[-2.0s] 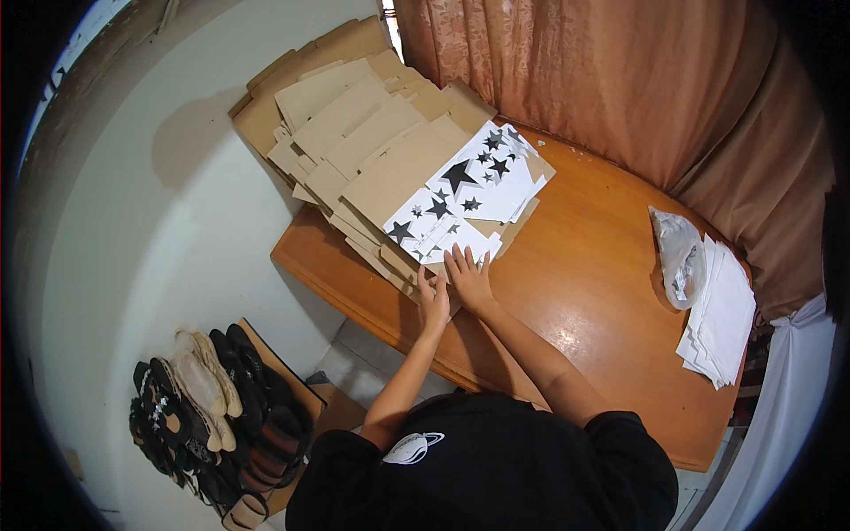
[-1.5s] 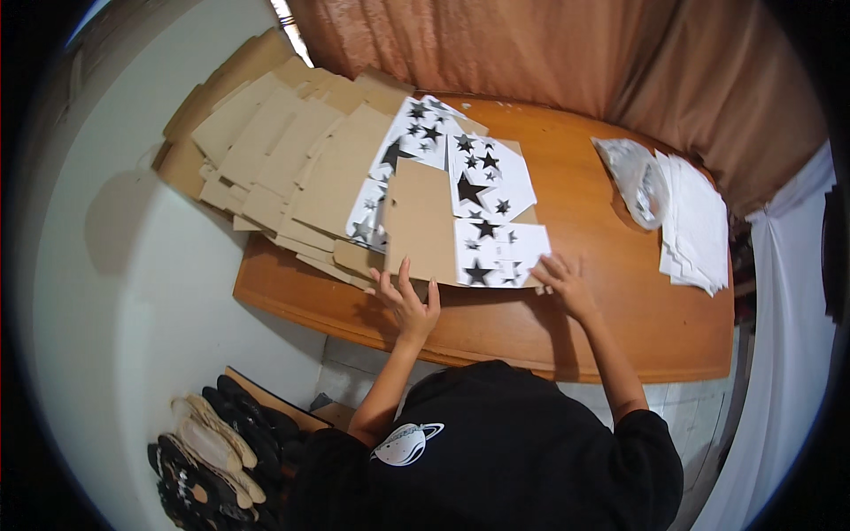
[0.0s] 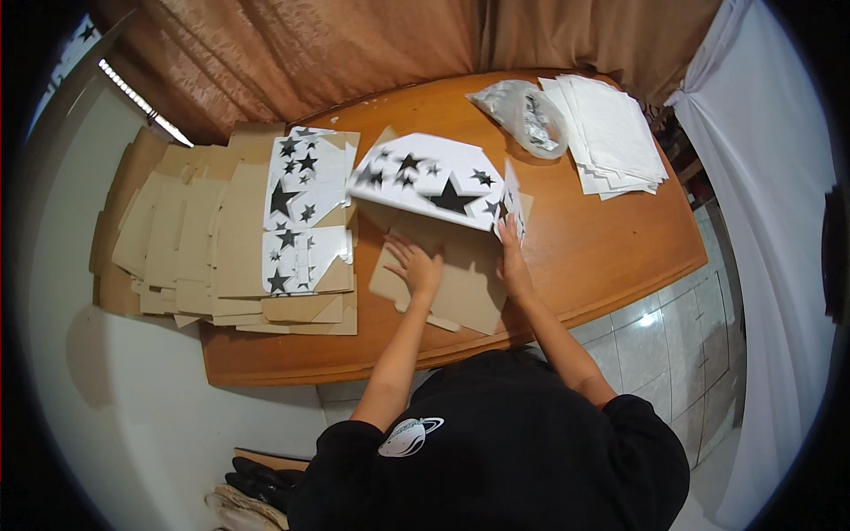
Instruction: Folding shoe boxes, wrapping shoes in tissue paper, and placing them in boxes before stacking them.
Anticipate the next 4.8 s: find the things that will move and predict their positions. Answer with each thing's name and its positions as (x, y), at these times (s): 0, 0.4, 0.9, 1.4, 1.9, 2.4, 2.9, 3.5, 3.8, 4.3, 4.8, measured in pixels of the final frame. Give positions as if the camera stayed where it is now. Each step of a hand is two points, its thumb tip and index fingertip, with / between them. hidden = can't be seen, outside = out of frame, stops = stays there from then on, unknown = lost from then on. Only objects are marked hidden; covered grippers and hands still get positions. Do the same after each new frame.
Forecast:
white cardboard shoe box with black stars: (445, 226) (484, 226) (497, 235) (510, 233) (507, 227) (500, 222) (500, 220) (508, 221) (506, 223) stops
left hand: (439, 247)/(394, 236) (415, 259)/(403, 236) (450, 290)/(420, 282) (439, 282)/(421, 268) (438, 276)/(424, 255) (426, 274)/(414, 258) (437, 261)/(418, 255) (444, 280)/(438, 272) (459, 301)/(438, 283) (447, 279)/(429, 282) (463, 273)/(444, 283)
right hand: (505, 262)/(500, 224) (543, 239)/(557, 218) (553, 236)/(561, 213) (566, 242)/(564, 214) (565, 228)/(563, 186) (563, 230)/(558, 190) (567, 217)/(558, 189) (574, 228)/(574, 202) (571, 251)/(581, 218) (561, 252)/(570, 224) (570, 233)/(565, 223)

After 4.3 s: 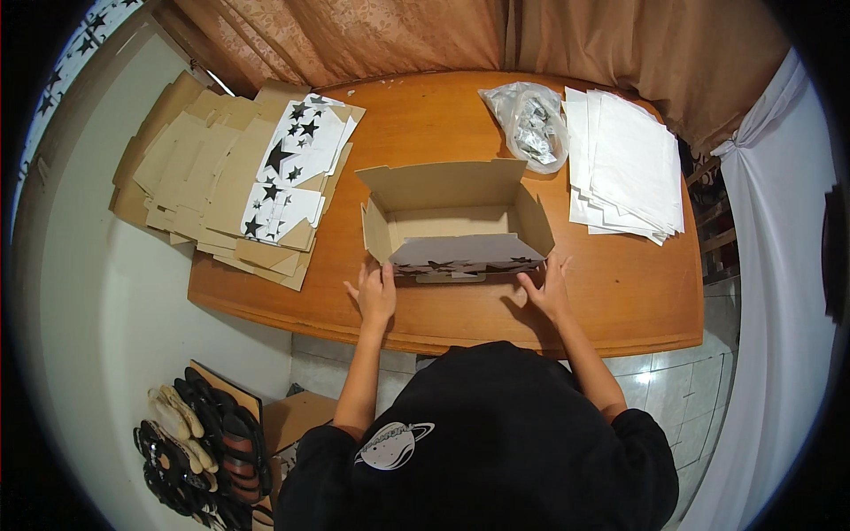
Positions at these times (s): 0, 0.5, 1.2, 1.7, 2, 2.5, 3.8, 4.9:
white cardboard shoe box with black stars: (456, 226) (456, 230) (452, 238) (447, 235) (442, 240) (453, 245) stops
left hand: (389, 265)/(380, 264) (399, 264)/(393, 269) (412, 291)/(382, 248) (415, 287)/(354, 248) (416, 287)/(351, 252) (423, 302)/(364, 264) (467, 288)/(447, 249) (466, 296)/(451, 245)
right hand: (519, 275)/(542, 248) (525, 256)/(535, 246) (503, 278)/(531, 240) (466, 206)/(488, 157) (498, 223)/(495, 190) (489, 244)/(483, 217) (519, 269)/(513, 248) (502, 292)/(506, 250)

